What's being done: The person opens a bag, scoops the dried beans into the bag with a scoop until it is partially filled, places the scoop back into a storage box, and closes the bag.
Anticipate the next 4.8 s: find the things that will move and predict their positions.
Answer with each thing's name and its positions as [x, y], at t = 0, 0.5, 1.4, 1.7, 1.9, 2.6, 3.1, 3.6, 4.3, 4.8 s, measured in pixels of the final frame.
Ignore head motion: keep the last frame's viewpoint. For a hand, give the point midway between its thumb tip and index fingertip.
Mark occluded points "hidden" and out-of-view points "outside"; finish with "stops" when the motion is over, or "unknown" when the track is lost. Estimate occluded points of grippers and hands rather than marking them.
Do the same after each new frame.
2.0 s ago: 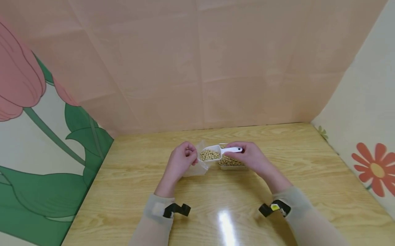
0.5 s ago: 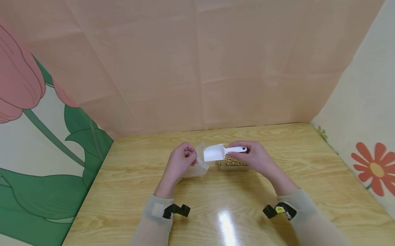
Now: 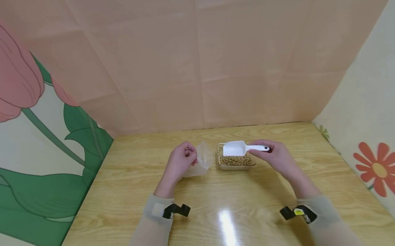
white plastic scoop: [240, 148] [250, 149] [261, 146] [258, 147] [256, 148] [249, 152] [246, 154] stops
right hand: [257, 149] [267, 149] [274, 145] [270, 145] [268, 146] [261, 151] stops

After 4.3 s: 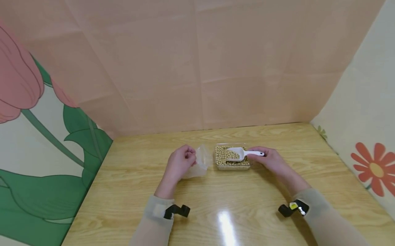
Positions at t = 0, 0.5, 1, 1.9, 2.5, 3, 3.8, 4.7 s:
white plastic scoop: [241, 154] [241, 153] [241, 151] [227, 150] [217, 152] [216, 152] [219, 152] [240, 146]
right hand: [255, 155] [256, 154] [258, 152] [245, 150] [233, 151] [230, 152] [233, 151] [257, 146]

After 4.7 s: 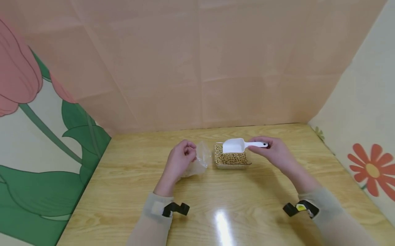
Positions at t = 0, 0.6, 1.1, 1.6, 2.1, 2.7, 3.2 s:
white plastic scoop: [239, 146] [249, 149] [247, 151] [243, 153] [240, 153] [236, 154] [234, 153]
right hand: [256, 145] [264, 149] [261, 150] [255, 153] [252, 154] [248, 154] [248, 153]

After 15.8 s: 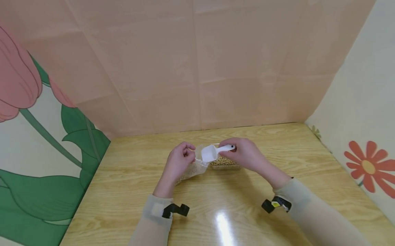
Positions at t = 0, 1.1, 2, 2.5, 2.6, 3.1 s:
white plastic scoop: [214, 152] [243, 147] [244, 152] [239, 154] [238, 155] [232, 155]
right hand: [227, 151] [257, 146] [254, 149] [251, 152] [250, 153] [244, 154]

